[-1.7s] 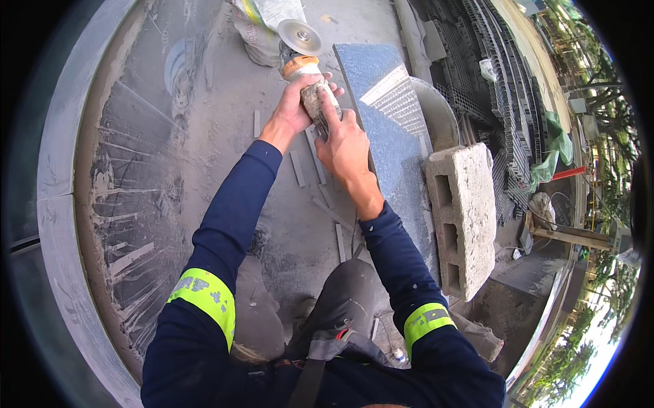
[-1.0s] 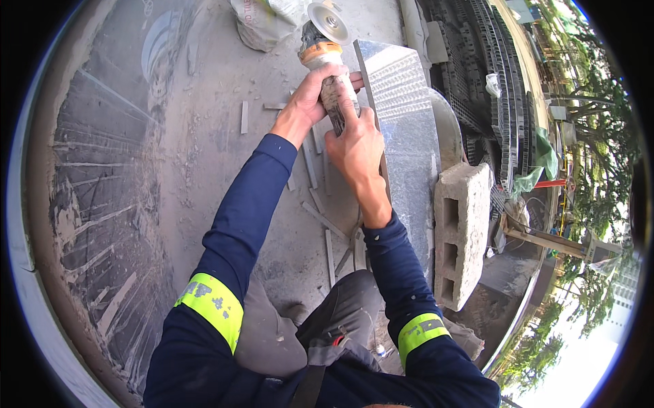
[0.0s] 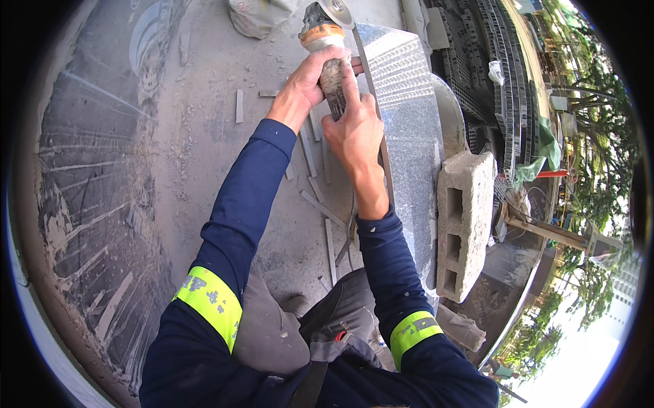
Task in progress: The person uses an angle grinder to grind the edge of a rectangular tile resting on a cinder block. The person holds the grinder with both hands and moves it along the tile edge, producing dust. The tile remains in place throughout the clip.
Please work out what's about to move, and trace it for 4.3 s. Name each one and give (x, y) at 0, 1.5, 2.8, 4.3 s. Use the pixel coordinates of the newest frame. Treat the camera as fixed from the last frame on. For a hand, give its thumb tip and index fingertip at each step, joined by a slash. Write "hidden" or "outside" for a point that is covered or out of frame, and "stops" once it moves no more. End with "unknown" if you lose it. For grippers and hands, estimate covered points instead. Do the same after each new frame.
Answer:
left hand: (346, 51)/(353, 50) (347, 48)/(355, 49) (323, 41)/(336, 51) (335, 57)/(342, 61)

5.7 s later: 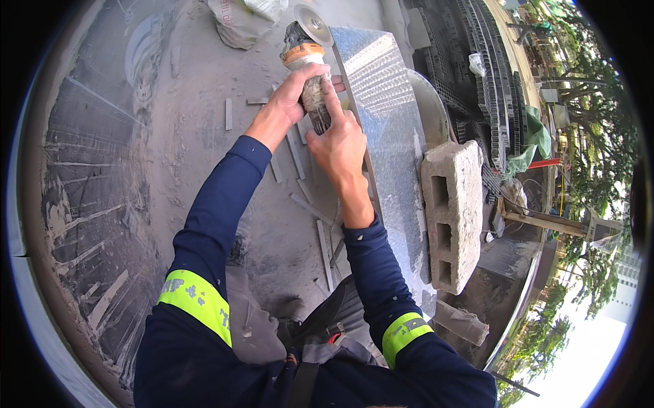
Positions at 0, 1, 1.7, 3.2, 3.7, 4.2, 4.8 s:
dusty orange and white angle grinder: (310, 68) (312, 65) (310, 53) (310, 63) (312, 68) (312, 54) (310, 69)
left hand: (326, 68)/(332, 68) (331, 66)/(333, 67) (326, 46)/(327, 49) (326, 61)/(329, 60) (328, 67)/(330, 69) (326, 51)/(328, 52) (326, 67)/(328, 69)
right hand: (316, 132)/(328, 83) (317, 130)/(329, 83) (313, 109)/(330, 63) (314, 125)/(331, 78) (317, 133)/(336, 85) (312, 114)/(327, 69) (318, 132)/(331, 85)

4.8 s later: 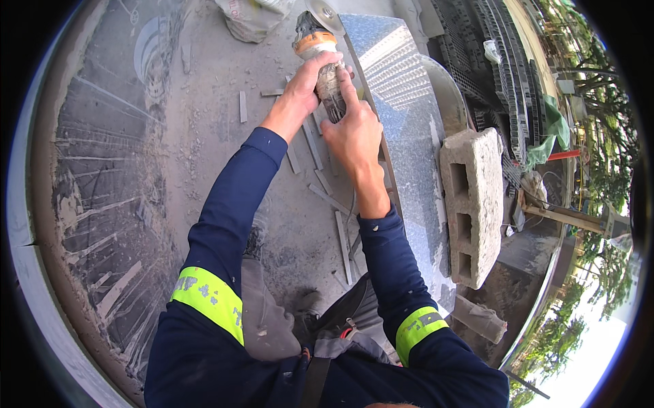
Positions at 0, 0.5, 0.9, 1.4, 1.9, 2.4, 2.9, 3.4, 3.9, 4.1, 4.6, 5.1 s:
dusty orange and white angle grinder: (322, 57) (324, 42) (322, 64) (323, 47) (323, 65) (324, 48) (323, 63) (324, 67) (324, 47) (325, 55) (326, 68) (325, 49)
left hand: (337, 54)/(340, 57) (338, 39)/(340, 42) (338, 62)/(341, 65) (337, 42)/(340, 45) (341, 63)/(340, 64) (339, 44)/(340, 45) (339, 59)/(342, 64) (340, 64)/(343, 67) (339, 42)/(341, 46) (340, 50)/(341, 54) (340, 65)/(342, 67) (340, 43)/(342, 47)
right hand: (333, 120)/(344, 72) (328, 101)/(345, 56) (332, 130)/(348, 82) (332, 107)/(345, 59) (333, 132)/(350, 82) (331, 107)/(348, 61) (332, 127)/(349, 80) (334, 133)/(352, 85) (330, 106)/(348, 61) (334, 116)/(349, 70) (334, 134)/(350, 85) (332, 109)/(349, 62)

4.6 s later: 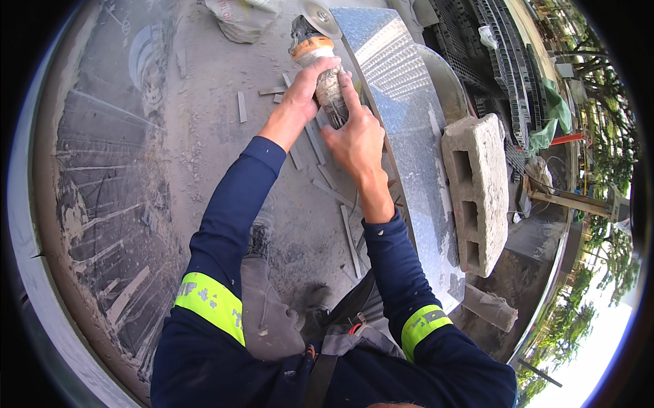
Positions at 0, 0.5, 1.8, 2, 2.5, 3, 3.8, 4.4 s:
dusty orange and white angle grinder: (319, 62) (316, 43) (317, 53) (319, 66) (317, 57) (317, 57) (318, 50) (321, 66)
left hand: (333, 58)/(335, 60) (331, 36)/(333, 40) (330, 49)/(333, 52) (334, 63)/(336, 66) (333, 54)/(335, 56) (333, 54)/(336, 57) (331, 45)/(335, 48) (336, 65)/(339, 66)
right hand: (332, 127)/(345, 77) (328, 102)/(342, 55) (328, 114)/(344, 67) (331, 131)/(346, 83) (331, 121)/(346, 71) (330, 122)/(342, 72) (329, 113)/(346, 61) (333, 133)/(346, 80)

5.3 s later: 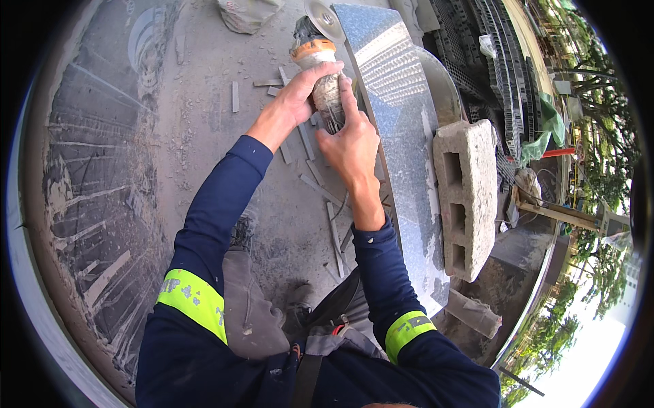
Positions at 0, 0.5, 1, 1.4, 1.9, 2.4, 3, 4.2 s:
dusty orange and white angle grinder: (320, 65) (320, 49) (319, 58) (321, 66) (319, 45) (322, 69) (320, 47) (320, 52)
left hand: (338, 65)/(339, 69) (335, 45)/(338, 50) (337, 55)/(339, 58) (338, 65)/(341, 66) (336, 42)/(337, 44) (337, 66)/(341, 69) (337, 44)/(338, 46) (337, 47)/(336, 50)
right hand: (327, 133)/(349, 80) (326, 112)/(347, 63) (326, 123)/(346, 70) (330, 132)/(351, 81) (326, 106)/(346, 58) (330, 133)/(349, 81) (325, 108)/(345, 58) (324, 113)/(338, 63)

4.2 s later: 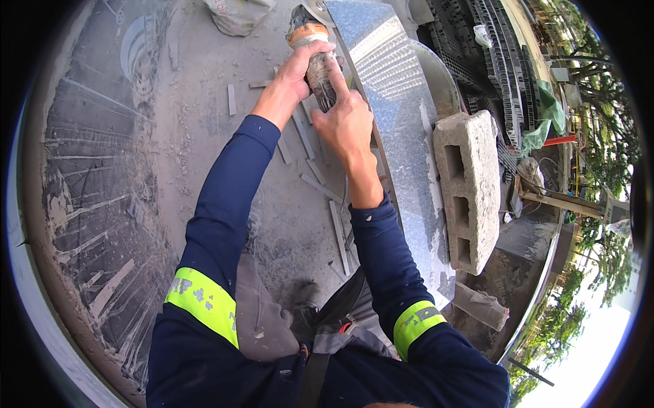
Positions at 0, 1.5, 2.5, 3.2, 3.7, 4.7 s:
dusty orange and white angle grinder: (314, 50) (318, 73) (316, 75) (323, 54) (317, 75) (319, 76)
left hand: (331, 44)/(330, 47) (336, 72)/(339, 74) (333, 73)/(336, 75) (329, 50)/(328, 52) (335, 75)/(333, 75) (338, 77)/(339, 76)
right hand: (321, 111)/(332, 61) (329, 141)/(344, 89) (328, 143)/(344, 90) (328, 118)/(337, 67) (326, 142)/(335, 90) (330, 143)/(343, 91)

